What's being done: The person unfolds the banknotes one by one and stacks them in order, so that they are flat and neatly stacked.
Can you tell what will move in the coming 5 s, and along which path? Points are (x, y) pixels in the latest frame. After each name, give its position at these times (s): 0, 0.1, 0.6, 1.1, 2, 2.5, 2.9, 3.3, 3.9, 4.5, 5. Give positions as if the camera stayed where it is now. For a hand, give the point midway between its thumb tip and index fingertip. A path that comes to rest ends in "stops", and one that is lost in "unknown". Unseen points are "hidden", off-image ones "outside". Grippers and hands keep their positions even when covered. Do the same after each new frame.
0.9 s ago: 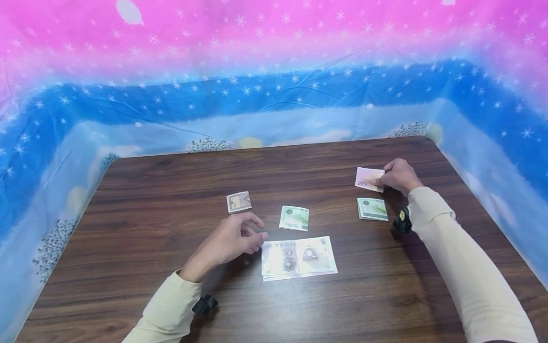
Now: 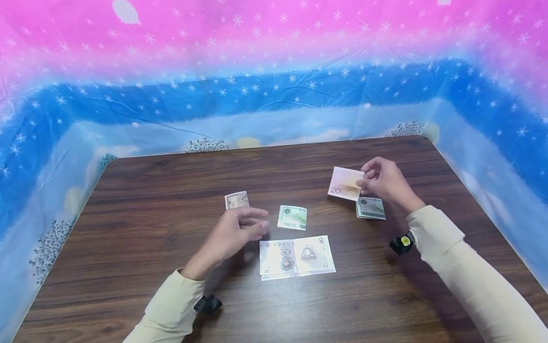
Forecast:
pink 20 banknote: (346, 184) (339, 191) (307, 219) (294, 224) (290, 217) (295, 221) (294, 225) (293, 230) (296, 256) stops
left hand: (263, 219) (264, 218) (274, 219) (277, 217) (283, 213) (267, 213) (264, 217) (262, 223) (267, 245) (266, 246) (267, 232)
right hand: (351, 178) (344, 184) (313, 207) (301, 217) (285, 222) (303, 214) (304, 218) (309, 220) (311, 242) (312, 241) (299, 217)

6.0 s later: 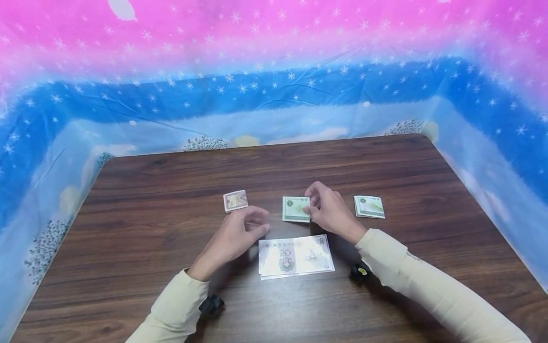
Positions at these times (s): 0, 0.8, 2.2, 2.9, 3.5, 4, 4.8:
green 2 banknote: (296, 210) (283, 219) (284, 219) (289, 225) (295, 251) stops
left hand: (264, 219) (269, 212) (267, 209) (263, 219) (269, 245) (269, 248) (264, 231)
right hand: (298, 202) (289, 216) (290, 216) (301, 215) (309, 239) (309, 243) (349, 210)

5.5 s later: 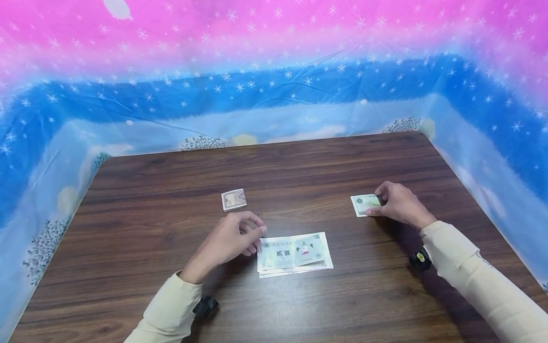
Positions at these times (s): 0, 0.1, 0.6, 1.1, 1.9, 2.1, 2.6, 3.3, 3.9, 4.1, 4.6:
green 2 banknote: (366, 205) (366, 206) (355, 209) (318, 212) (291, 217) (288, 215) (289, 219) (292, 222) (294, 249) stops
left hand: (262, 228) (262, 228) (264, 223) (273, 219) (280, 210) (282, 210) (274, 211) (265, 218) (269, 241) (269, 243) (267, 245)
right hand: (361, 202) (361, 203) (354, 199) (321, 201) (287, 214) (283, 217) (294, 215) (301, 214) (303, 236) (303, 239) (306, 242)

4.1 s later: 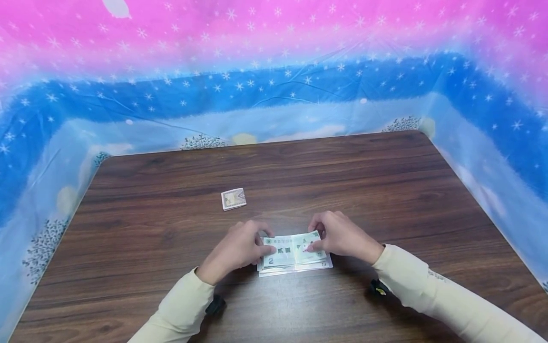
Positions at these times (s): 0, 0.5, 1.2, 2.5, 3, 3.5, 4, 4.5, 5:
small brown banknote: (234, 198) (234, 198) (234, 197) (278, 204) (282, 206) (283, 204) (280, 203) (279, 202) (286, 209)
left hand: (269, 242) (267, 244) (238, 207) (279, 218) (283, 224) (267, 200) (268, 196) (274, 197) (264, 202)
right hand: (303, 238) (305, 242) (300, 211) (286, 197) (286, 198) (288, 197) (281, 201) (275, 204) (289, 203)

